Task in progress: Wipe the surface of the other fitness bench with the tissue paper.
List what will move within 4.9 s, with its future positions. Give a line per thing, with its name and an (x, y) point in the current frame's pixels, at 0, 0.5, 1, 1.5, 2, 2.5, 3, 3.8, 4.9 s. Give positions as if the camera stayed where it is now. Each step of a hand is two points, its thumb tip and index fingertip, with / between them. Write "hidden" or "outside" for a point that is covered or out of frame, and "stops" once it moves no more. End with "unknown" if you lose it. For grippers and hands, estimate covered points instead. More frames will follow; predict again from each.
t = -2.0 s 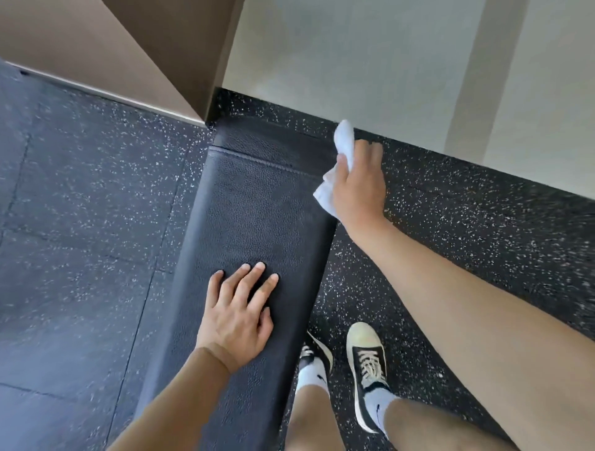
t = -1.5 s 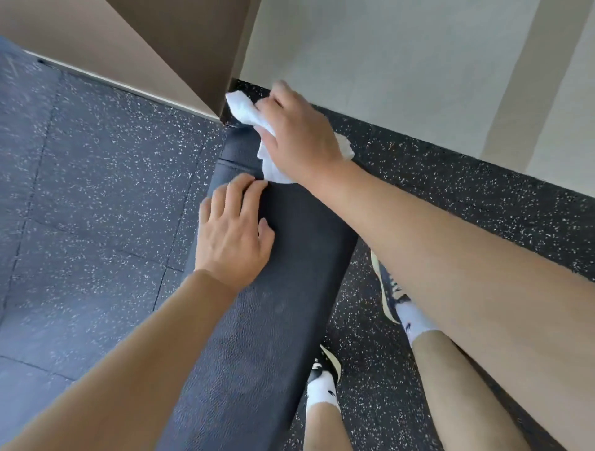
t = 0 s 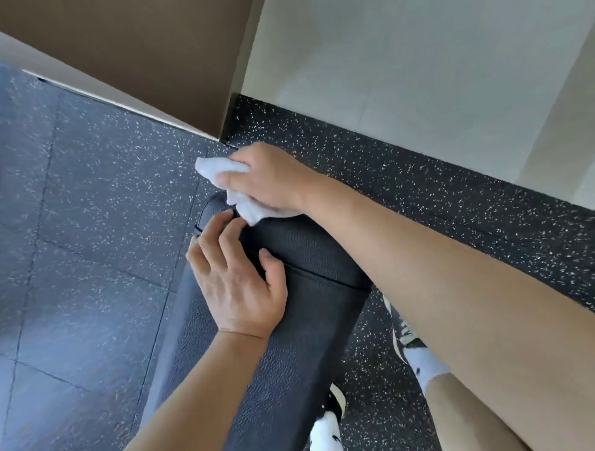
white tissue paper: (238, 192) (271, 204) (230, 197) (181, 333) (180, 300) (193, 254) (187, 296) (168, 342) (162, 385)
left hand: (259, 252)/(239, 224) (257, 247)/(239, 221) (230, 302)/(220, 271) (171, 387)/(155, 373) (174, 384)/(156, 372) (174, 385)/(157, 373) (175, 386)/(160, 373) outside outside
right hand: (223, 182)/(249, 190) (240, 183)/(272, 196) (192, 200)/(220, 195) (148, 350)/(154, 338) (152, 319)/(172, 301) (168, 272)/(189, 253) (153, 310)/(176, 287) (133, 356)/(164, 325) (135, 390)/(150, 378)

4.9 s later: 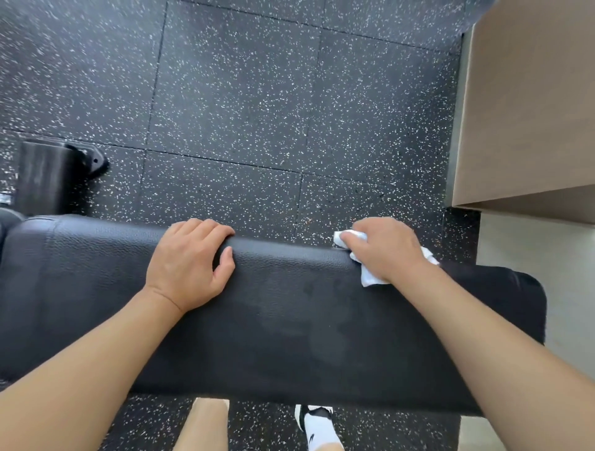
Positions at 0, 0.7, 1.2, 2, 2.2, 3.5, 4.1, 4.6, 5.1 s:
white tissue paper: (369, 263) (356, 262) (153, 242) (196, 241) (125, 239) (361, 316) (335, 349) (477, 311) (331, 368)
left hand: (226, 245)/(223, 234) (227, 248)/(222, 239) (53, 240)/(56, 214) (32, 246)/(31, 217) (42, 237)/(52, 216) (303, 252)/(298, 243) (303, 252)/(298, 242) (306, 252)/(298, 244) (295, 261)/(295, 241)
right hand: (346, 233)/(367, 248) (340, 230)/(357, 250) (132, 204)/(151, 223) (177, 214)/(203, 230) (107, 204)/(127, 218) (360, 299)/(359, 297) (332, 344)/(335, 340) (482, 293)/(486, 300) (331, 343)/(342, 338)

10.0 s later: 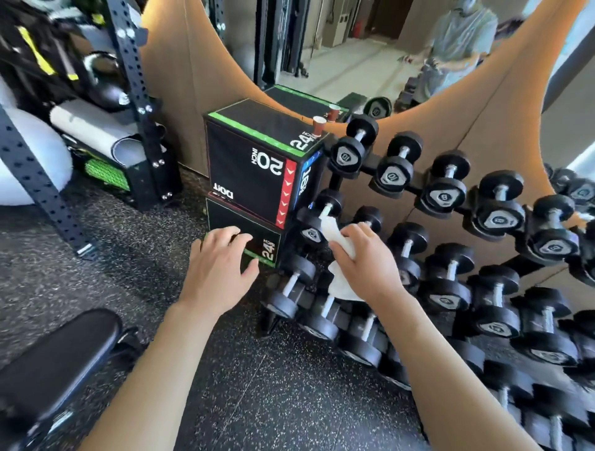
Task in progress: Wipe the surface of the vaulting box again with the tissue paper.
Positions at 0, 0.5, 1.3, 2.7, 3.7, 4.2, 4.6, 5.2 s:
white tissue paper: (339, 260) (252, 210) (271, 147) (245, 103) (271, 124) (272, 131) (275, 130) (270, 127)
left hand: (256, 259)/(248, 237) (182, 219)/(173, 202) (227, 142)/(222, 135) (204, 91)/(206, 88) (249, 109)/(252, 107) (260, 121)/(264, 123) (270, 131)/(270, 130) (257, 125)/(258, 121)
right hand: (335, 241)/(342, 239) (245, 195)/(252, 191) (267, 136)/(271, 139) (245, 96)/(248, 99) (271, 118)/(274, 121) (278, 127)/(283, 130) (277, 131)/(279, 132) (281, 131)/(280, 133)

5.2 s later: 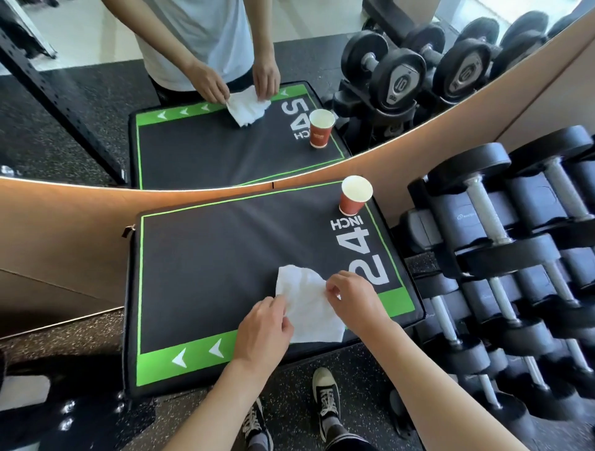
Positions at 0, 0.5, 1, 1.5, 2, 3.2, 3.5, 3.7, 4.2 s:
white tissue paper: (308, 304) (304, 312) (309, 306) (310, 313) (304, 311) (225, 276) (194, 267) (198, 266) (178, 248)
left hand: (280, 323)/(280, 320) (297, 323)/(291, 314) (290, 318)/(289, 318) (301, 287)/(295, 271) (286, 296)/(275, 295) (211, 292)/(210, 277) (180, 282)/(176, 261) (189, 275)/(180, 243) (169, 255)/(160, 227)
right hand: (330, 288)/(330, 293) (317, 300)/(319, 294) (334, 273)/(334, 260) (328, 283)/(328, 267) (322, 280)/(323, 271) (246, 285)/(229, 262) (218, 267)/(189, 246) (218, 268)/(201, 245) (197, 250)/(188, 224)

